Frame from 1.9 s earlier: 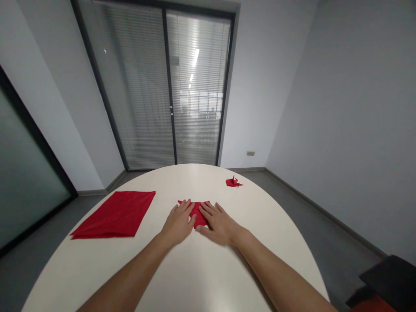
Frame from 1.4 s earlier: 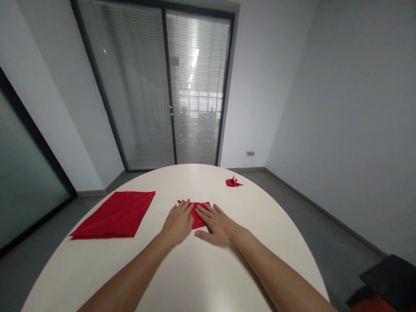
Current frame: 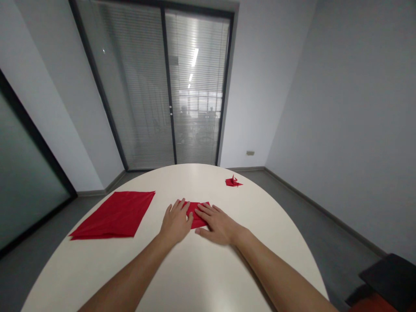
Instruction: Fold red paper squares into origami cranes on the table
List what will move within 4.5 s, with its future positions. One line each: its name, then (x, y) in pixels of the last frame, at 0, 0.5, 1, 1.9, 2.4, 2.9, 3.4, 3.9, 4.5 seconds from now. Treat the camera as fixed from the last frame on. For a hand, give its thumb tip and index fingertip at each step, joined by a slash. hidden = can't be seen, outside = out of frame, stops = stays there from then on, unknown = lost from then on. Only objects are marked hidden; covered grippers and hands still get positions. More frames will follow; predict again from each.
left hand: (190, 213)/(190, 203) (193, 216)/(197, 205) (194, 215)/(196, 205) (195, 215)/(198, 207) (193, 214)/(198, 206) (193, 214)/(198, 206) (193, 214)/(198, 207) (192, 214)/(197, 206) (195, 210)/(199, 210)
right hand: (195, 232)/(195, 210) (195, 232)/(195, 206) (198, 225)/(197, 207) (202, 219)/(197, 217) (202, 219)/(195, 218) (202, 219)/(196, 216) (200, 221)/(195, 218) (199, 227)/(194, 217) (200, 219)/(199, 221)

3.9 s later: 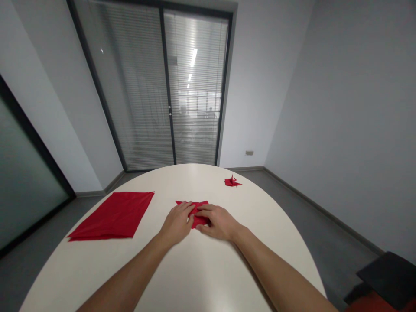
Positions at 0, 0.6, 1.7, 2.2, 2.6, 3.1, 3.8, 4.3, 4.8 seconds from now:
partly folded red origami paper: (196, 213) (197, 211) (199, 209) (202, 205) (204, 209) (199, 209) stops
left hand: (192, 214)/(197, 206) (194, 210)/(198, 209) (193, 208)/(196, 206) (195, 213)/(204, 202) (202, 228)/(207, 214) (200, 222)/(203, 214) (196, 214)/(197, 217) (193, 215)/(199, 208) (199, 218)/(202, 217)
right hand: (198, 227)/(193, 217) (199, 219)/(198, 221) (206, 212)/(201, 209) (204, 205)/(203, 198) (208, 207)/(207, 203) (204, 213)/(199, 205) (202, 217)/(202, 219) (205, 216)/(203, 215) (206, 213)/(201, 209)

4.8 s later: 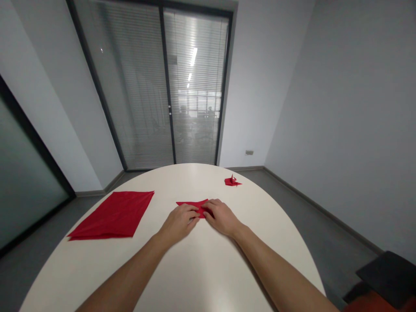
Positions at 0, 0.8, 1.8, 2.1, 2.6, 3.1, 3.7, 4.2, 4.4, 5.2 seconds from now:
left hand: (198, 217)/(202, 216) (196, 218)/(204, 215) (195, 217)/(200, 211) (195, 217)/(202, 209) (197, 216)/(203, 209) (192, 212)/(199, 208) (196, 217)/(199, 215) (195, 214)/(200, 212) (194, 214)/(198, 211) (194, 215)/(195, 211)
right hand: (206, 213)/(201, 208) (204, 216)/(198, 207) (202, 216)/(193, 210) (199, 221)/(193, 210) (198, 222)/(196, 206) (193, 235)/(193, 208) (196, 227)/(197, 211) (195, 229)/(197, 207) (195, 229)/(197, 207) (198, 222)/(194, 208)

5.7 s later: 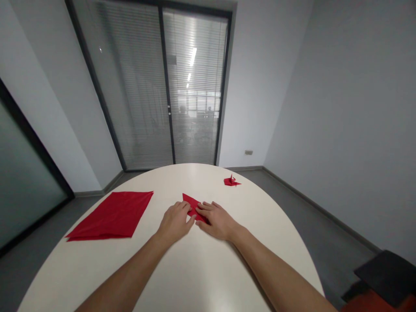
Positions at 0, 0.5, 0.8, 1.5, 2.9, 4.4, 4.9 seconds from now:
left hand: (193, 214)/(192, 213) (194, 215)/(196, 208) (193, 215)/(197, 208) (191, 213)/(192, 216) (189, 209)/(189, 214) (190, 210)/(190, 212) (187, 206)/(187, 208)
right hand: (197, 222)/(194, 211) (199, 221)/(194, 214) (201, 219)/(199, 218) (201, 215)/(202, 218) (205, 210)/(202, 209) (201, 207)/(203, 205) (206, 212)/(205, 212)

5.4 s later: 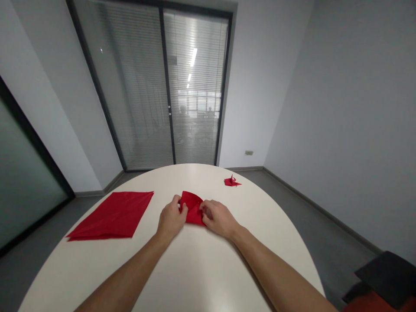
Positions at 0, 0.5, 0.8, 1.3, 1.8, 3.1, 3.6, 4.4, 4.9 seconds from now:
left hand: (183, 204)/(183, 203) (182, 204)/(181, 203) (182, 202)/(180, 191) (184, 204)/(185, 206) (181, 204)/(180, 194) (195, 216)/(195, 203) (195, 216)/(197, 204) (194, 215)/(190, 203) (196, 220)/(200, 206)
right hand: (206, 216)/(200, 213) (200, 220)/(199, 222) (203, 217)/(202, 220) (208, 216)/(207, 218) (207, 217)/(207, 219) (198, 225)/(194, 207) (200, 221)/(199, 206) (197, 223)/(200, 205) (199, 224)/(197, 208)

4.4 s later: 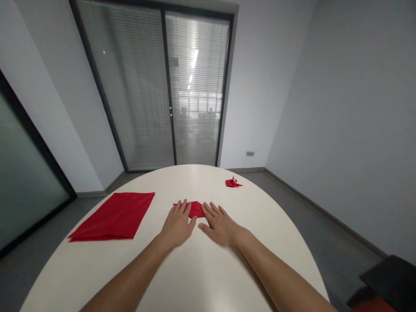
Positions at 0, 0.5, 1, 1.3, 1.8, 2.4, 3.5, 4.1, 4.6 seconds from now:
left hand: (195, 217)/(191, 204) (198, 222)/(201, 208) (195, 214)/(197, 207) (192, 212)/(195, 208) (189, 212)/(194, 209) (194, 216)/(197, 211) (199, 229)/(202, 209) (199, 229)/(207, 212) (200, 233)/(208, 216)
right hand: (199, 224)/(201, 206) (201, 226)/(198, 209) (205, 217)/(202, 214) (205, 215)/(205, 217) (208, 215)/(199, 212) (205, 222)/(197, 220) (206, 217)/(200, 208) (205, 214)/(203, 208) (207, 210)/(206, 210)

